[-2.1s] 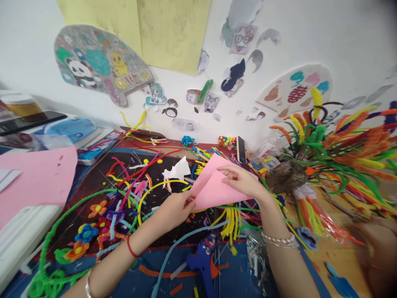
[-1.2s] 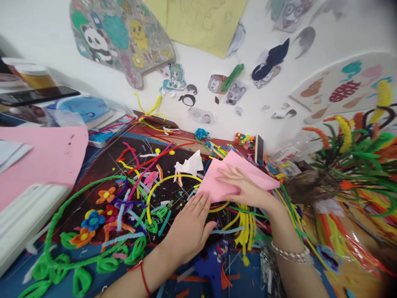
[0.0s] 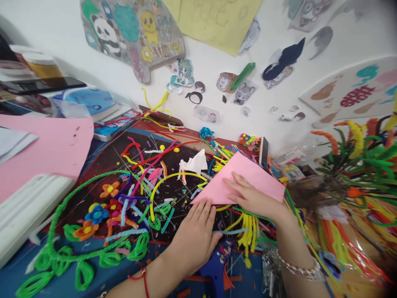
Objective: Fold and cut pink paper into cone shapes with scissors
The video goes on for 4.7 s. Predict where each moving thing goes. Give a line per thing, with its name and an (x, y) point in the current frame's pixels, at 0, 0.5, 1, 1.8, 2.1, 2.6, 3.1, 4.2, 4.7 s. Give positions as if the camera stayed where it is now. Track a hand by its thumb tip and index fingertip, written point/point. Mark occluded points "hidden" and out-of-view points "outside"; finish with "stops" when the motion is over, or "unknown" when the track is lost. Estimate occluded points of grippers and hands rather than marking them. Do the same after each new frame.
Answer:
left hand: (222, 233)/(216, 208) (222, 234)/(217, 209) (220, 230)/(218, 207) (200, 221)/(208, 204) (225, 244)/(218, 217) (225, 244)/(217, 216) (224, 242)/(217, 215) (220, 240)/(215, 212) (217, 229)/(212, 208)
right hand: (229, 196)/(223, 180) (227, 193)/(223, 177) (226, 192)/(223, 176) (230, 183)/(230, 171) (228, 183)/(227, 169) (227, 181)/(227, 168) (228, 182)/(228, 168) (230, 179)/(224, 168) (225, 203)/(217, 203)

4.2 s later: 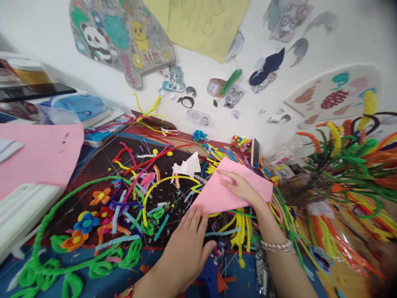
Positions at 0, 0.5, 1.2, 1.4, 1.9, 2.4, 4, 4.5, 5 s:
folded pink paper: (228, 187) (230, 183) (237, 188) stops
blue hot glue gun: (212, 272) (212, 272) (212, 272) (212, 272) (212, 272) (200, 265) (61, 276) (73, 224) (82, 189)
left hand: (214, 242)/(209, 214) (210, 231)/(206, 210) (206, 227)/(203, 221) (198, 225)/(195, 229) (208, 258)/(207, 251) outside/(199, 297) (91, 287)/outside unknown
right hand: (223, 181)/(217, 170) (218, 205)/(210, 205) (240, 213)/(220, 217) (250, 213)/(232, 213) (262, 216)/(248, 212) (264, 216)/(251, 210) (263, 215)/(254, 212) stops

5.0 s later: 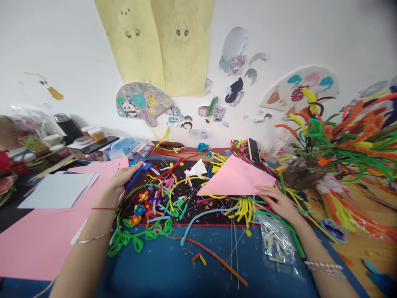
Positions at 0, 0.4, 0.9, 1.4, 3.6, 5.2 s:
folded pink paper: (236, 178) (236, 178) (235, 179) (209, 181) (287, 210) (223, 184)
blue hot glue gun: (139, 185) (139, 176) (142, 182) stops
right hand: (264, 197)/(257, 196) (264, 197)/(257, 196) (261, 196)/(255, 192) (256, 180)/(247, 178) (356, 152)/(308, 166) unknown

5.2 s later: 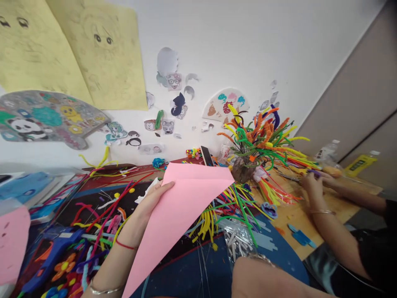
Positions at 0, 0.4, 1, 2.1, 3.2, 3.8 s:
folded pink paper: (180, 207) (175, 203) (171, 197) (164, 183) (177, 252) (188, 289)
left hand: (177, 184)/(177, 181) (177, 186)/(175, 181) (170, 194)/(169, 193) (124, 178)/(133, 196) (191, 224)/(187, 227) (200, 239)/(185, 265)

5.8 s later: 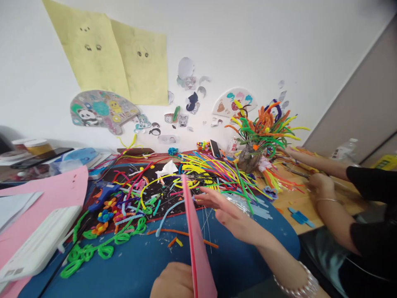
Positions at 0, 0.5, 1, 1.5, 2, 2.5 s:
folded pink paper: hidden (200, 243) (175, 224) (180, 228) (179, 216) (167, 209)
right hand: (215, 215)/(199, 191) (221, 197)/(217, 195) (216, 221)/(201, 212) (218, 233)/(212, 208) (203, 212)/(203, 205) unknown

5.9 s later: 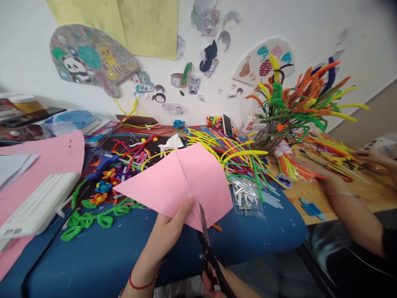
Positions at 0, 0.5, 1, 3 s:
folded pink paper: (183, 184) (184, 183) (188, 183) (151, 194)
left hand: (190, 198)/(186, 186) (192, 202)/(192, 193) (195, 203)/(195, 193) (182, 208)/(176, 208)
right hand: (203, 297)/(207, 297) outside/(210, 297) (213, 295)/(212, 295) unknown

